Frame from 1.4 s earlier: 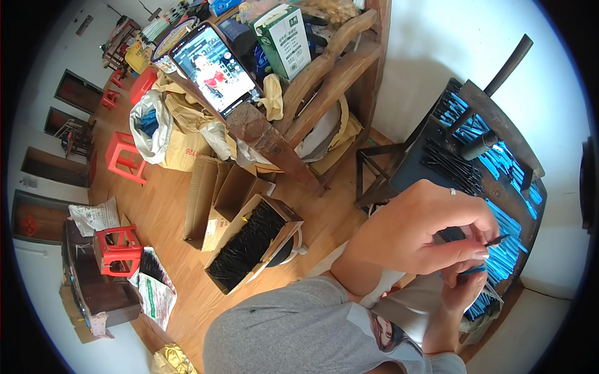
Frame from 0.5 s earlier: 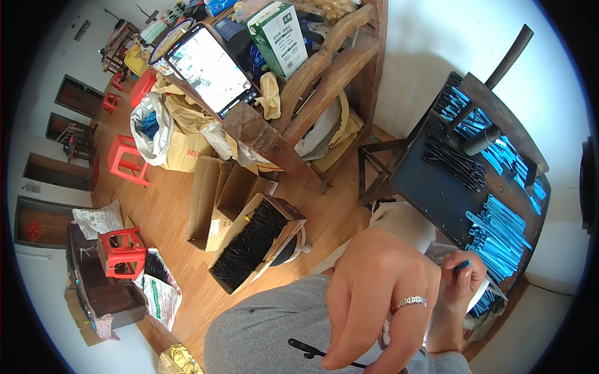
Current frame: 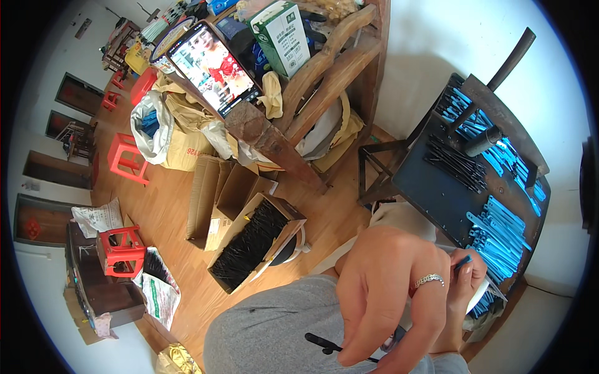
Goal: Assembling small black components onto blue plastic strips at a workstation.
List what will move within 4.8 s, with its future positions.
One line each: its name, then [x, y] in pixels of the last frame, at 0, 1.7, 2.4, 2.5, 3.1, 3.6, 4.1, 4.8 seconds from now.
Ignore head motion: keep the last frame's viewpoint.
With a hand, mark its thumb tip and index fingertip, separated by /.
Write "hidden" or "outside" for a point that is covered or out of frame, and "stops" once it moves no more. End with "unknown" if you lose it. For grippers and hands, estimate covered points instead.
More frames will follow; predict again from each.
black plastic pin component: [339, 349] [346, 341] [357, 338] [359, 339] [405, 334] [491, 140] [500, 150] [495, 157]
blue plastic strip: [461, 263] [463, 258] [466, 255] [466, 255] [466, 260] [466, 264] [463, 264] [509, 279]
left hand: [349, 368]/[337, 373] [356, 359]/[350, 367] [365, 358]/[361, 367] [365, 358]/[360, 366] [403, 336]/[408, 344] [491, 160]/[486, 151] [495, 163]/[494, 154] [492, 167]/[494, 160]
right hand: [469, 265]/[450, 262] [469, 261]/[449, 262] [467, 260]/[449, 260] [467, 260]/[449, 261] [464, 261]/[448, 261] [474, 268]/[454, 267] [471, 266]/[453, 266] [509, 280]/[497, 269]

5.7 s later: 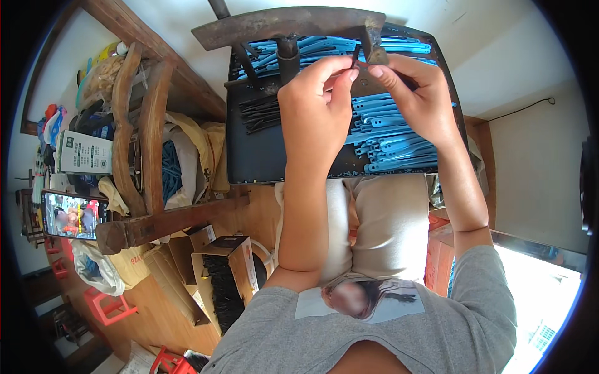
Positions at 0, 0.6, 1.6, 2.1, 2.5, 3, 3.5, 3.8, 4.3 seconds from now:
black plastic pin component: [356, 56] [354, 63] hidden hidden hidden [493, 135] [468, 142] [469, 145] [466, 152]
blue plastic strip: hidden hidden [375, 139] [426, 226] [412, 226] [479, 146] [458, 152] [462, 153] [462, 159]
blue plastic strip: hidden hidden hidden [397, 174] [386, 173] [409, 180] [404, 194] [406, 196] [409, 200]
left hand: [354, 72]/[349, 61] [352, 79]/[351, 70] [327, 124]/[326, 103] [370, 109]/[363, 133] [401, 159]/[398, 141] [405, 192]/[410, 158] [404, 200]/[404, 178] [403, 205]/[398, 191] [409, 208]/[403, 193]
right hand: [372, 72]/[368, 65] [368, 77]/[369, 72] [379, 143]/[366, 127] [403, 211]/[381, 184] [373, 219]/[364, 202] [474, 129]/[454, 104] [447, 150]/[409, 136] [446, 143]/[413, 140] [436, 142]/[413, 148]

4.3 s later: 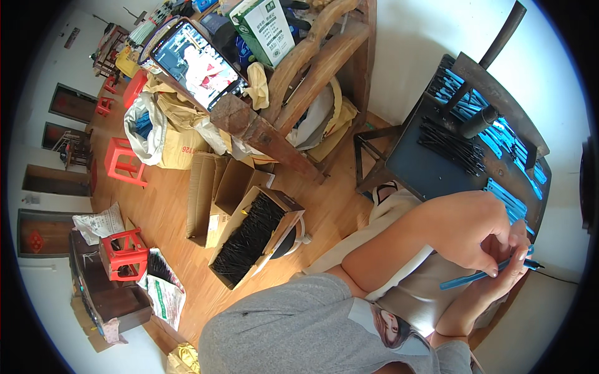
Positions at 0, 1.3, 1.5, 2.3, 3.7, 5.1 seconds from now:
blue plastic strip: [488, 272] [487, 278] [487, 279] [486, 281] [489, 290] [489, 277]
left hand: [488, 276]/[489, 264] [487, 284]/[490, 270] [487, 283]/[491, 270] [486, 284]/[489, 271] [488, 286]/[494, 275] [498, 287]/[497, 284]
right hand: [524, 247]/[509, 241] [526, 262]/[510, 252] [527, 262]/[509, 251] [526, 267]/[510, 252] [537, 266]/[512, 265] [526, 256]/[501, 261]

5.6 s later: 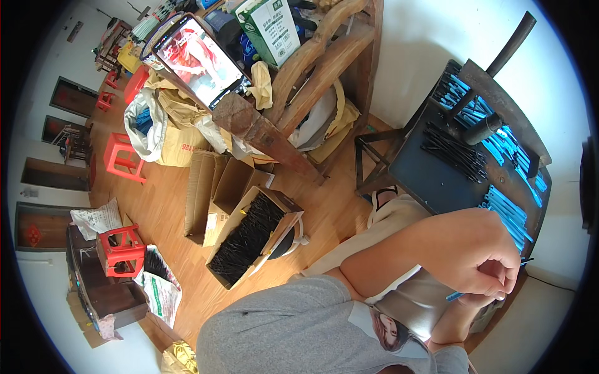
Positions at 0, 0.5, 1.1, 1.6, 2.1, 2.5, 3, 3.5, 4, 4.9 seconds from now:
blue plastic strip: hidden hidden hidden hidden [452, 273] [451, 272] [451, 276] [443, 300] [436, 312] [442, 306]
blue plastic strip: [487, 281] [486, 281] [451, 297] [492, 266] [477, 275] [476, 275] [483, 272] [461, 307] [453, 320] [458, 314]
left hand: [495, 296]/[497, 290] [496, 297]/[497, 290] [489, 302]/[493, 295] [368, 366]/[384, 373] outside outside outside outside outside outside
right hand: [520, 260]/[496, 266] [515, 257]/[491, 265] [512, 255]/[489, 262] [512, 260]/[489, 267] [508, 262]/[485, 268] [506, 260]/[482, 266] [505, 264]/[482, 270] [501, 285]/[478, 294] [495, 300]/[474, 308] [499, 294]/[479, 301]

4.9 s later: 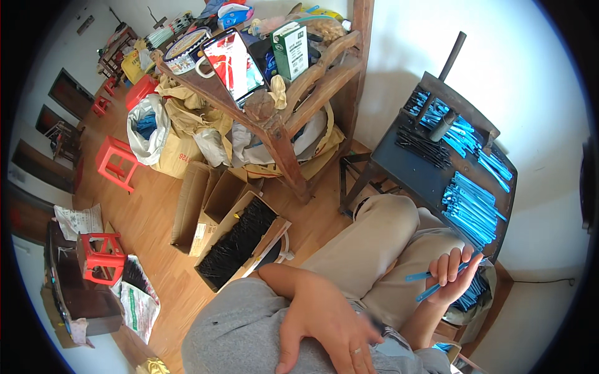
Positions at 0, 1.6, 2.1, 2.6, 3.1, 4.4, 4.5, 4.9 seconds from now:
blue plastic strip: [431, 274] [481, 279] [499, 272] [489, 221] [488, 175] [508, 198] [515, 208] [505, 220]
blue plastic strip: [447, 280] [484, 283] [490, 259] [480, 207] [479, 162] [508, 180] [515, 190] [503, 213]
black plastic pin component: hidden hidden hidden [455, 140] [467, 147] [512, 166] [518, 178] hidden
left hand: outside [427, 157]/[435, 150] [424, 155]/[427, 151] [447, 145]/[450, 139] [463, 156]/[461, 151] [457, 195]/[460, 188] [447, 186]/[451, 181] [421, 161]/[427, 157]
right hand: [481, 256]/[464, 261] [503, 281]/[485, 278] [477, 262]/[483, 250] [472, 212]/[478, 203] [474, 166]/[478, 157] [494, 177]/[495, 175] [503, 184]/[505, 183] [501, 216]/[503, 204]

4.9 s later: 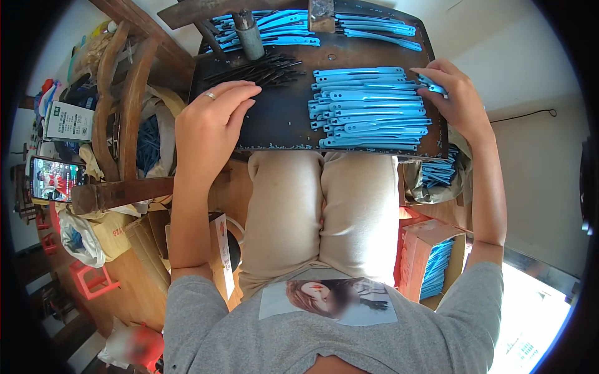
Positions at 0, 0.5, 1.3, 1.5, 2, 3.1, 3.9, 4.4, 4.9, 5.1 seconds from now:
blue plastic strip: [437, 90] [442, 90] [477, 71] [463, 59] [493, 135] [418, 199] [437, 235] [542, 286] hidden hidden
blue plastic strip: [428, 82] [438, 84] [468, 61] [453, 50] [487, 104] [400, 178] [425, 214] [567, 255] hidden hidden
black plastic pin component: hidden hidden [470, 44] [453, 34] hidden hidden hidden hidden hidden hidden
blue plastic strip: [393, 83] [398, 80] [410, 62] [399, 54] hidden hidden hidden hidden hidden hidden
black plastic pin component: hidden hidden [221, 99] [225, 111] [70, 316] hidden hidden hidden hidden hidden
left hand: [251, 99]/[255, 89] [244, 101]/[250, 89] [222, 119]/[220, 101] [225, 128]/[223, 110] [76, 308]/[63, 289] unknown
right hand: [427, 87]/[422, 71] [436, 93]/[437, 84] [439, 64]/[439, 58] [423, 51]/[422, 47] [468, 101]/[448, 94] [372, 188]/[375, 175] [396, 218]/[401, 191] unknown

